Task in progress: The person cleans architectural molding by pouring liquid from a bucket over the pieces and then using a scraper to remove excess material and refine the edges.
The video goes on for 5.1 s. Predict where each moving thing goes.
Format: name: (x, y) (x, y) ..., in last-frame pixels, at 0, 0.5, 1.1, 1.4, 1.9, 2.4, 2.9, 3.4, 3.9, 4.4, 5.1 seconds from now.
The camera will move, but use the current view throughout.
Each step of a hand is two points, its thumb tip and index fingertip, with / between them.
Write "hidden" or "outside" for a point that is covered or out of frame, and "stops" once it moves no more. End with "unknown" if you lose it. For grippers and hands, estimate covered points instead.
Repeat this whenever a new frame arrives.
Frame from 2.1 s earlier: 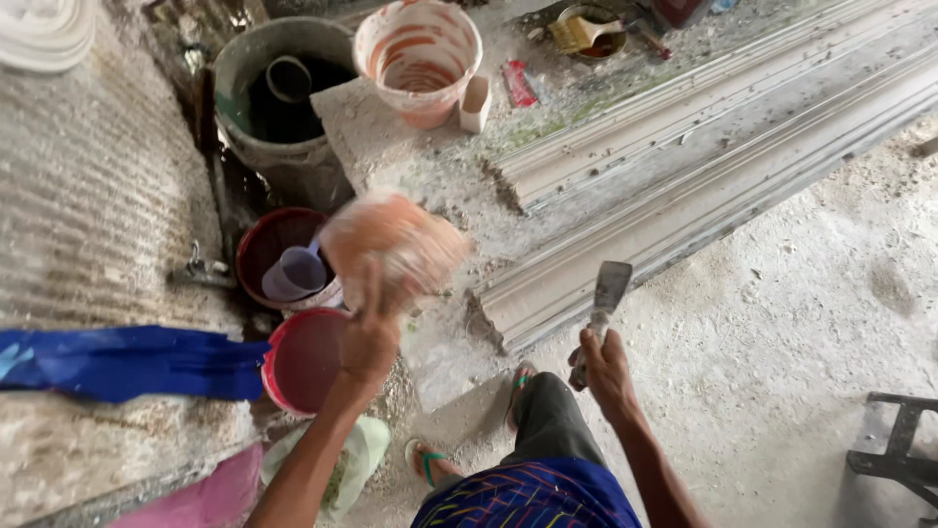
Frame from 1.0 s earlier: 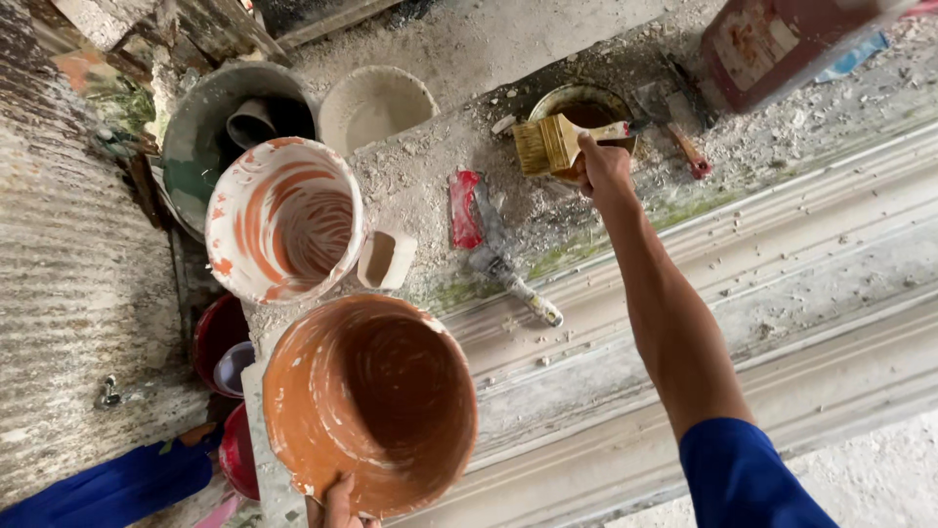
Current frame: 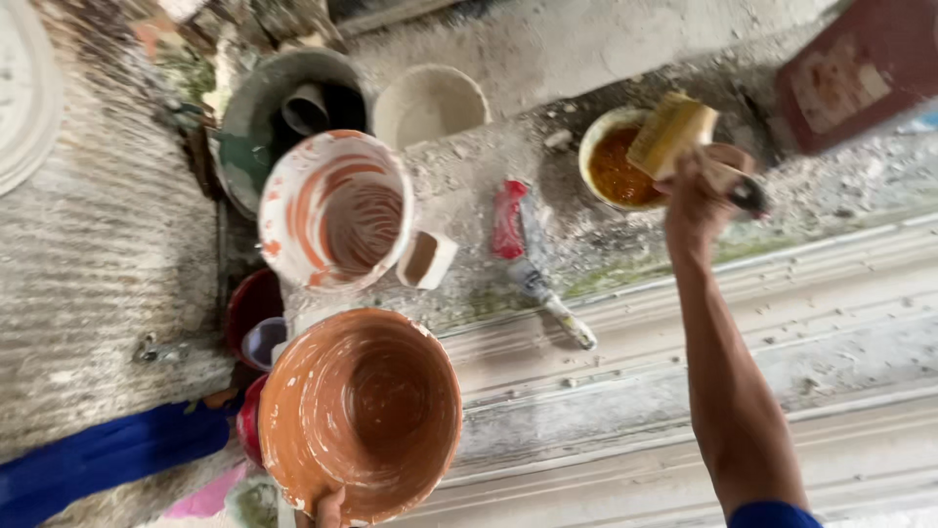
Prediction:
orange plastic bucket: (361, 415) (293, 483) outside outside outside outside outside outside outside outside outside
wide wooden paintbrush: (689, 150) outside outside outside outside outside outside outside outside outside outside
left hand: (342, 492)/(335, 496) outside outside outside outside outside outside outside outside outside outside
right hand: (688, 159)/(721, 152) outside outside outside outside outside outside outside outside outside outside

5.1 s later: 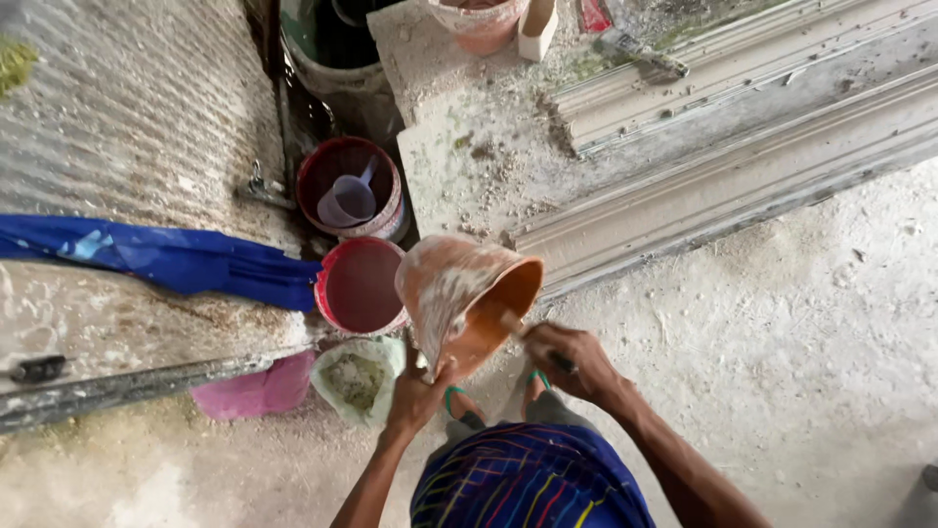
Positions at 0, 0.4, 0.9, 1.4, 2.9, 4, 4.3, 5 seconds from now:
orange plastic bucket: (466, 304) (464, 304) (463, 314) (484, 285) (481, 292) (487, 286) (448, 241) (418, 84)
wide wooden paintbrush: (528, 336) (497, 304) (494, 331) (554, 309) (562, 312) (517, 372) (626, 291) (723, 264)
left hand: (453, 365)/(409, 331) (438, 368)/(402, 326) (440, 382)/(399, 350) (472, 361)/(430, 324) (459, 362)/(420, 328) (462, 346)/(424, 317) (418, 289)/(428, 303) (427, 133)/(433, 143)
right hand: (530, 361)/(530, 357) (484, 303)/(488, 306) (497, 330)/(500, 340) (551, 335)/(549, 329) (558, 338)/(562, 340) (539, 366)/(537, 375) (639, 301)/(641, 297) (741, 263)/(752, 261)

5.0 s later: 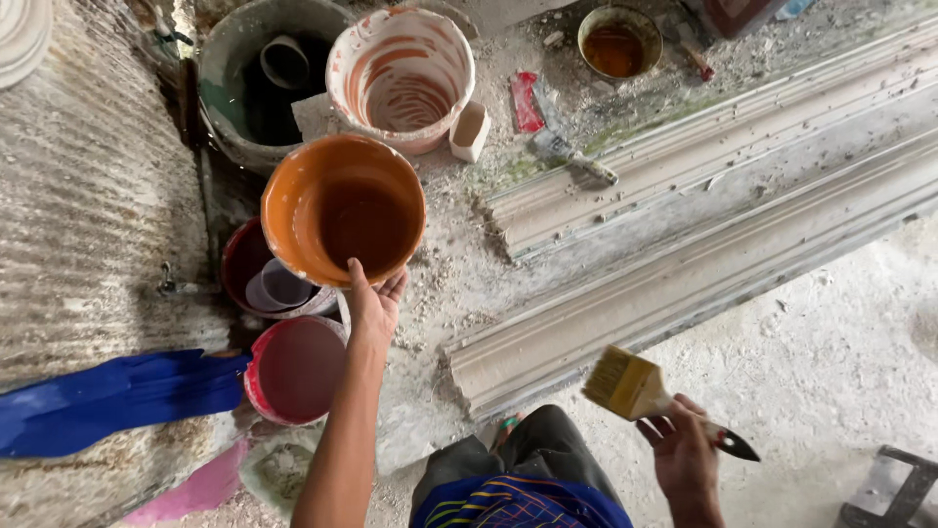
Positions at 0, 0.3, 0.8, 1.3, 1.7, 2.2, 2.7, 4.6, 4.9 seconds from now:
orange plastic bucket: (344, 210) (344, 217) (355, 234) stops
metal scraper: (573, 157) (573, 157) (573, 157) (560, 151) (587, 275) (512, 411) (511, 422) (550, 369) (492, 407)
wide wooden paintbrush: (655, 399) (714, 254) (606, 43) stops
left hand: (353, 267)/(363, 265) (371, 290)/(373, 286) (507, 378)/(489, 373) (550, 372)/(531, 377) (499, 421)/(481, 423) (474, 437)/(453, 425) (462, 456)/(454, 441) (467, 439)/(461, 426) (468, 444)/(468, 434)
right hand: (670, 412)/(680, 408) (730, 263)/(737, 273) (645, 24)/(648, 31) (575, 173)/(567, 151) (611, 290)/(597, 283) (547, 416)/(528, 402) (530, 429)/(518, 417) (576, 384)/(570, 378) (520, 407)/(521, 402)

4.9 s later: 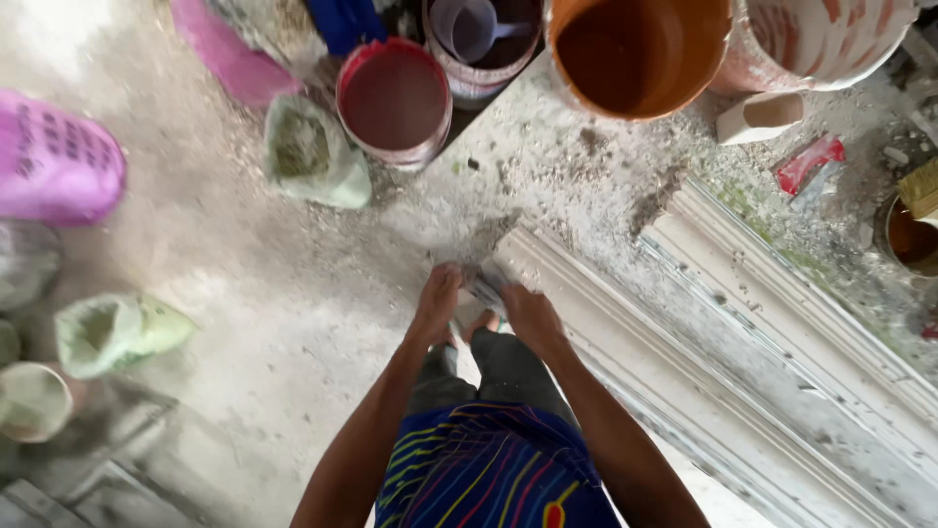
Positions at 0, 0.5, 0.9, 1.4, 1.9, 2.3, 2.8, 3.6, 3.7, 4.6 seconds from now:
metal scraper: (492, 285) (511, 273) (474, 278) (478, 267) (484, 271) (485, 248) (494, 251) (477, 263) (480, 265) (502, 274)
left hand: (457, 278)/(461, 275) (478, 248)/(497, 236) (481, 260)/(472, 256) (489, 251)/(486, 254) (464, 267)/(461, 264) (454, 264)/(462, 260) (478, 249)/(475, 246) (477, 266)/(466, 269) (475, 267)/(463, 268) (511, 231)/(501, 237)
right hand: (508, 310)/(511, 309) (510, 297)/(511, 291) (463, 292)/(456, 302) (468, 275)/(455, 285) (464, 274)/(454, 284) (465, 249)/(455, 259) (472, 259)/(462, 269) (487, 245)/(472, 257) (487, 247)/(475, 260) (492, 247)/(490, 260)

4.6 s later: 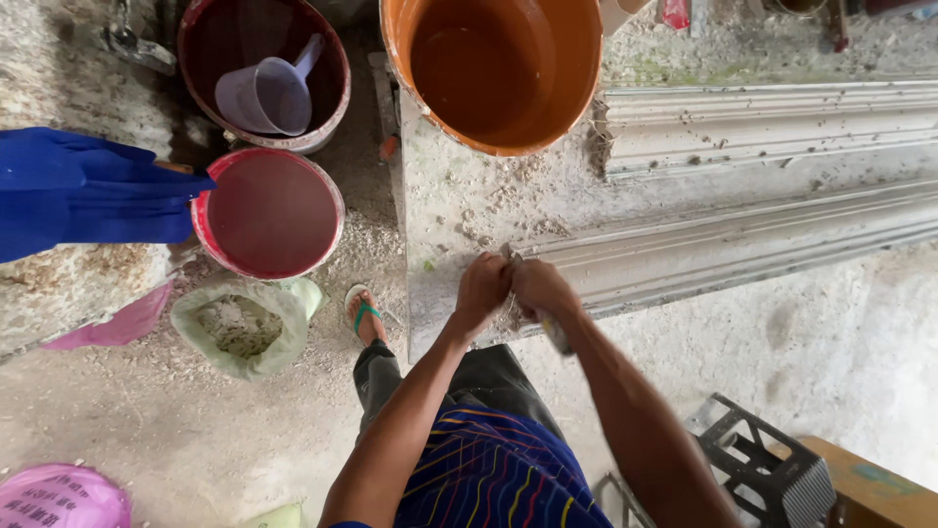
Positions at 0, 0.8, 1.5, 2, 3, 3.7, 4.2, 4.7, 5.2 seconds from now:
metal scraper: (539, 305) (504, 355) (495, 232) (465, 276) (728, 288) (709, 280) (815, 271) (811, 255) (765, 264)
left hand: (519, 271)/(512, 279) (496, 248)/(501, 218) (502, 217)/(507, 210) (496, 230)/(504, 193) (590, 277)/(594, 246) (587, 275)/(589, 246) (581, 278)/(582, 245) (764, 238)/(777, 204) (771, 242)/(779, 217)
right hand: (511, 292)/(517, 301) (494, 380)/(499, 353) (480, 265)/(480, 253) (453, 307)/(462, 275) (732, 262)/(709, 277) (690, 280)/(690, 283) (815, 265)/(806, 262) (803, 251)/(801, 250) (774, 266)/(759, 265)

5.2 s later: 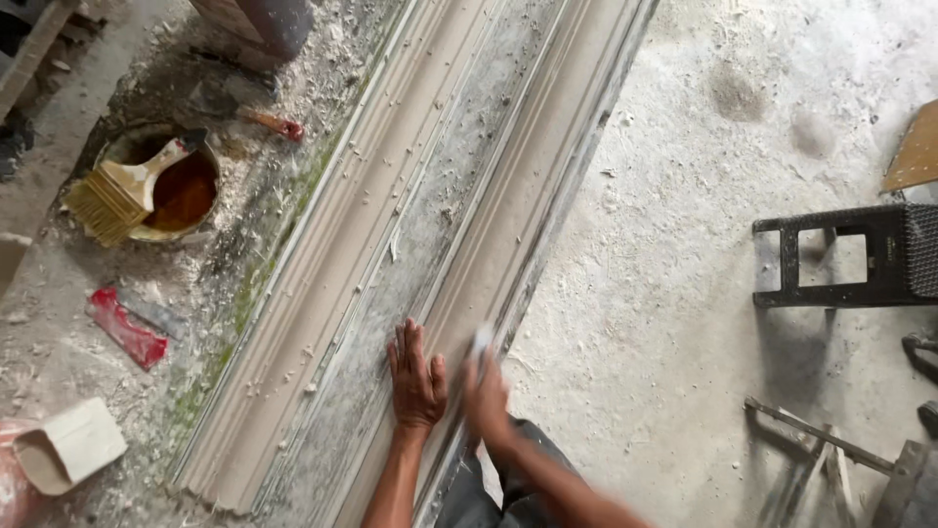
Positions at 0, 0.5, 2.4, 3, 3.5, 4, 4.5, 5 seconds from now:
metal scraper: (481, 349) (510, 284) outside outside outside outside outside outside
left hand: (438, 364)/(419, 333) (443, 360)/(423, 329) (585, 36)/(560, 1) outside outside outside outside outside
right hand: (482, 352)/(484, 347) (513, 271)/(524, 267) outside/(640, 3) outside outside outside outside outside

